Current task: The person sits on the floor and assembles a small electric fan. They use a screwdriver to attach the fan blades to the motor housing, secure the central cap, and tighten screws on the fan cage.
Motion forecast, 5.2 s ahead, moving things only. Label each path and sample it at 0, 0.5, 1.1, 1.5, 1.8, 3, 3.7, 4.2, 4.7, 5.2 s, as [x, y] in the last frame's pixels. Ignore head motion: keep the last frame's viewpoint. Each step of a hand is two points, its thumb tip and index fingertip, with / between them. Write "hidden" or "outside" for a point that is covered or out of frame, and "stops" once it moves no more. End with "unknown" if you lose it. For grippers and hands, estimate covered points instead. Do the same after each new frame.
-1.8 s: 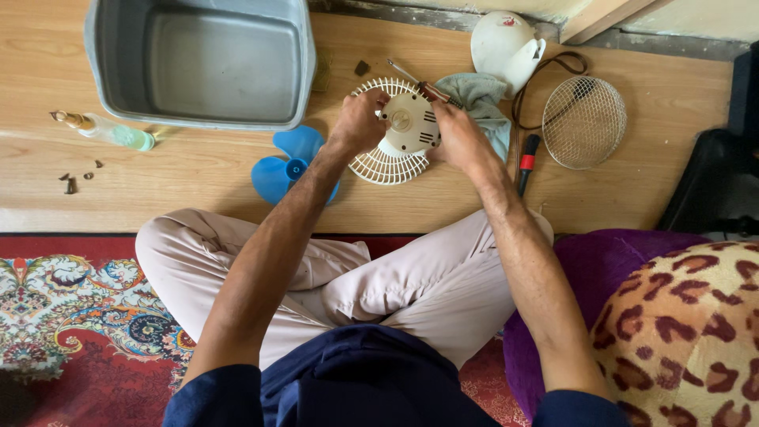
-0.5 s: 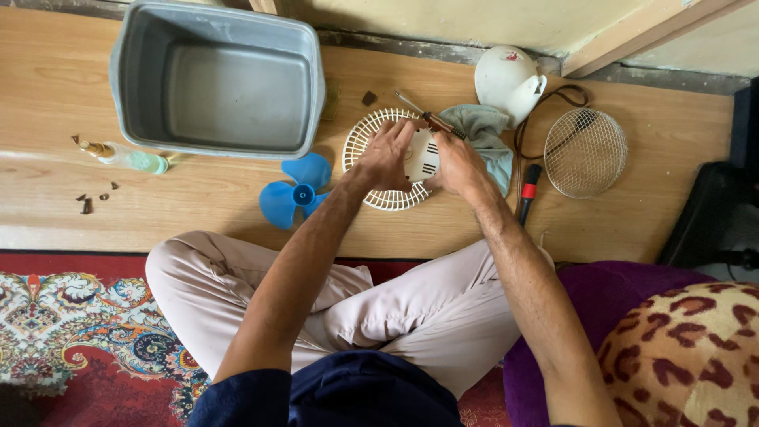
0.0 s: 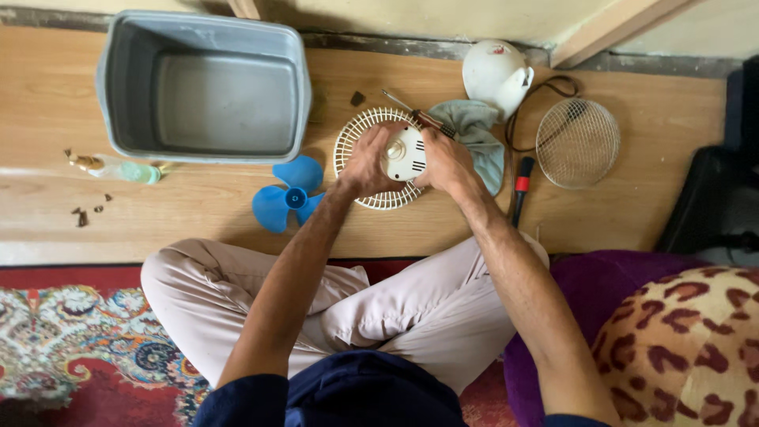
small metal screw: [108, 197] [108, 197] [108, 197] [108, 197] [108, 197] [112, 218] [79, 228] [91, 216] [243, 154] [375, 130]
small dark screw: [76, 210] [76, 210] [76, 210] [76, 210] [76, 210] [76, 244] [78, 234] [55, 228] hidden hidden
left hand: [402, 187]/[404, 124] [405, 189]/[405, 124] [396, 194]/[398, 123] [334, 183]/[325, 148] [195, 195]/[183, 179] [72, 252]/[53, 252] [81, 241]/[58, 241] [58, 233]/[40, 233] [182, 183]/[164, 174] [362, 170]/[334, 142]
right hand: [417, 182]/[426, 135] [421, 193]/[429, 122] [434, 170]/[419, 148] [371, 188]/[355, 168] [255, 226]/[236, 208] [125, 222]/[112, 214] [87, 226]/[87, 223] [90, 214]/[90, 211] [243, 154]/[233, 148] [376, 129]/[373, 121]

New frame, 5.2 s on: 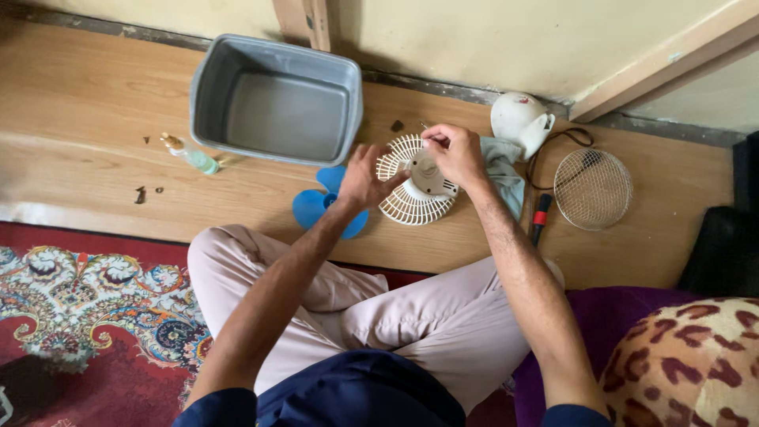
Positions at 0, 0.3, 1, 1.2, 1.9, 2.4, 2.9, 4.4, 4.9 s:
small metal screw: [425, 142] [448, 152] hidden hidden hidden hidden hidden hidden hidden
left hand: [408, 175]/[385, 150] [429, 185]/[400, 167] [426, 180]/[413, 157] [423, 183]/[412, 156] [418, 198]/[439, 163] [418, 199]/[437, 164] [420, 203]/[439, 167] [420, 196]/[436, 170] [421, 197]/[443, 169]
right hand: [426, 141]/[424, 134] [452, 152]/[452, 147] [448, 166]/[449, 157] [454, 166]/[450, 156] [449, 178]/[443, 162] [462, 177]/[452, 162] [458, 185]/[451, 167] [456, 182]/[455, 176] [448, 166]/[447, 159]

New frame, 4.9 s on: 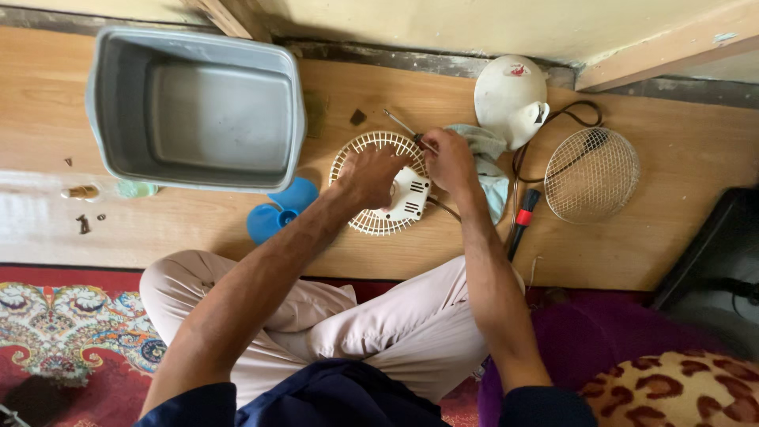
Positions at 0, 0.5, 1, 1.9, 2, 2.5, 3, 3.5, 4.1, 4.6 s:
white fan motor housing with rear cage: [382, 183] [381, 184] [392, 196] [387, 278] [384, 286] [370, 296] [373, 258] [378, 212] [379, 201] [378, 198]
screwdriver with striped handle: [415, 136] [419, 129] [440, 145] [453, 254] [451, 275] [455, 370] [469, 314] [471, 250] [473, 232] [433, 218]
left hand: [386, 206]/[414, 166] [393, 190]/[423, 159] [399, 195]/[426, 168] [433, 238]/[449, 204] [436, 251]/[450, 223] [427, 283]/[430, 264] [426, 234]/[425, 221] [411, 237]/[423, 179] [416, 235]/[426, 169] [421, 232]/[425, 176]
right hand: [425, 152]/[424, 143] [425, 134]/[425, 127] [445, 159]/[443, 138] [463, 241]/[465, 196] [460, 254]/[463, 208] [451, 323]/[464, 279] [482, 275]/[486, 242] [478, 223]/[483, 196] [473, 216]/[476, 186] [445, 208]/[431, 190]

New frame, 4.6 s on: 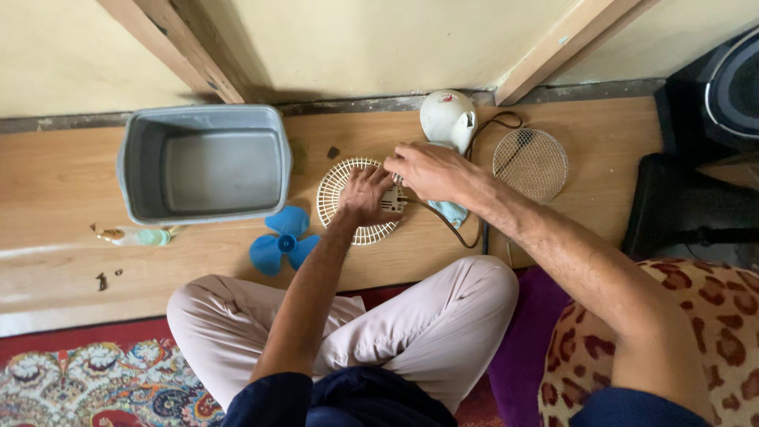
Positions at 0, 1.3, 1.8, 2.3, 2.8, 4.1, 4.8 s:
left hand: [399, 220]/[393, 178] [393, 189]/[390, 184] [390, 191]/[391, 180] [393, 190]/[389, 180] [395, 188]/[394, 178] [401, 201]/[388, 173] [399, 205]/[384, 174]
right hand: [409, 181]/[397, 170] [389, 178]/[405, 168] [407, 184]/[408, 177] [406, 182]/[392, 169] [403, 179]/[409, 170] [399, 178]/[417, 182] [394, 178]/[401, 159]

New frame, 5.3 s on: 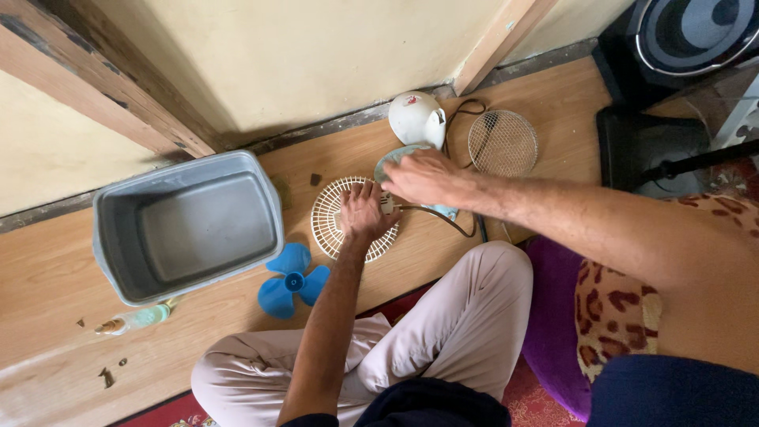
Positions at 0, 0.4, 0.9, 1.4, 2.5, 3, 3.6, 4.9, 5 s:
screwdriver with striped handle: hidden hidden hidden [391, 187] [385, 202] hidden hidden hidden hidden
right hand: [388, 190]/[401, 175] [400, 193]/[396, 184] [396, 195]/[386, 188] [395, 185]/[408, 178] [402, 192]/[400, 185] [403, 197]/[391, 190] [394, 191]/[392, 184] [399, 188]/[404, 183] [403, 186]/[399, 182]

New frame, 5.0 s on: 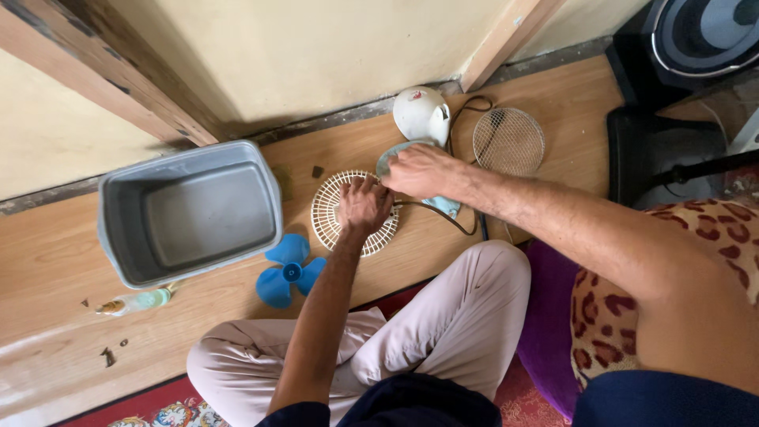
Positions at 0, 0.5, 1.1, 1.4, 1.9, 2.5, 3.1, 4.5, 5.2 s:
left hand: [392, 196]/[384, 185] [391, 197]/[385, 184] [392, 196]/[384, 182] [391, 198]/[385, 183] [393, 198]/[381, 186] [397, 201]/[382, 180] [396, 201]/[382, 181] [392, 202]/[383, 181] [407, 213]/[375, 176]
right hand: [405, 180]/[400, 176] [399, 184]/[397, 173] [404, 183]/[398, 177] [398, 184]/[400, 174] [397, 185]/[396, 178] [395, 179]/[376, 160] [395, 178]/[388, 166] [398, 184]/[400, 172] [399, 174]/[395, 166]

